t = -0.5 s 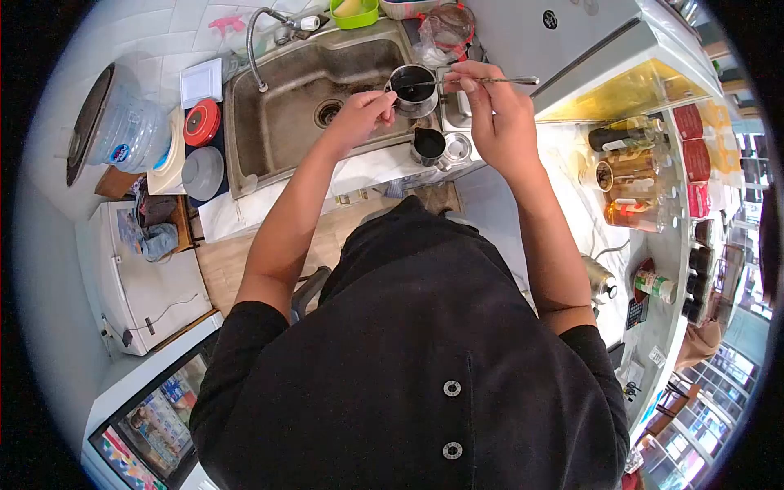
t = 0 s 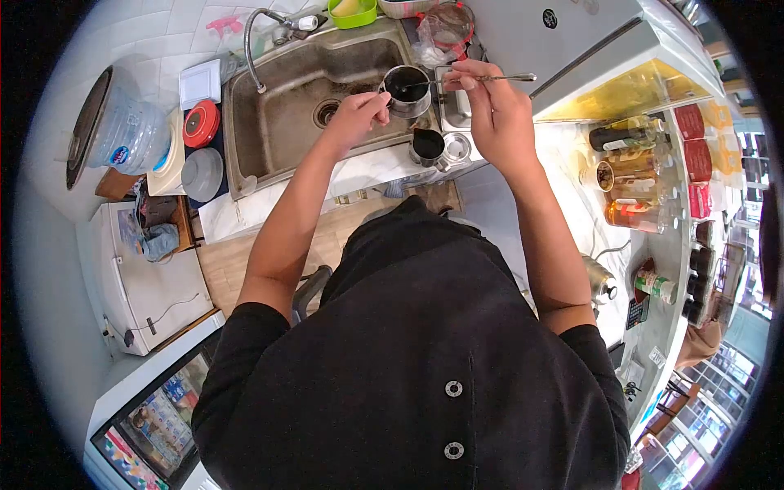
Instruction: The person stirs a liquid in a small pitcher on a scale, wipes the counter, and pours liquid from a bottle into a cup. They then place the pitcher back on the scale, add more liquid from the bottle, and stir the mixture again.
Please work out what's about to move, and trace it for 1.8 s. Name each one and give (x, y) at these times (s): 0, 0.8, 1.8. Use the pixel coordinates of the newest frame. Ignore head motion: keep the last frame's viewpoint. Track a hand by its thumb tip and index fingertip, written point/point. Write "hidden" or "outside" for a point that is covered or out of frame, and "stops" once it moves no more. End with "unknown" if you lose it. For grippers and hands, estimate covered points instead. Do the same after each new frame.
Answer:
small steel cup with dark contents: (407, 91) (426, 121) (429, 141)
long metal spoon: (469, 80) (499, 119) (491, 139)
left hand: (388, 95)/(381, 118) (407, 129)/(401, 151) (413, 150)/(408, 169)
right hand: (464, 80)/(463, 79) (501, 120)/(492, 112) (494, 140)/(486, 133)

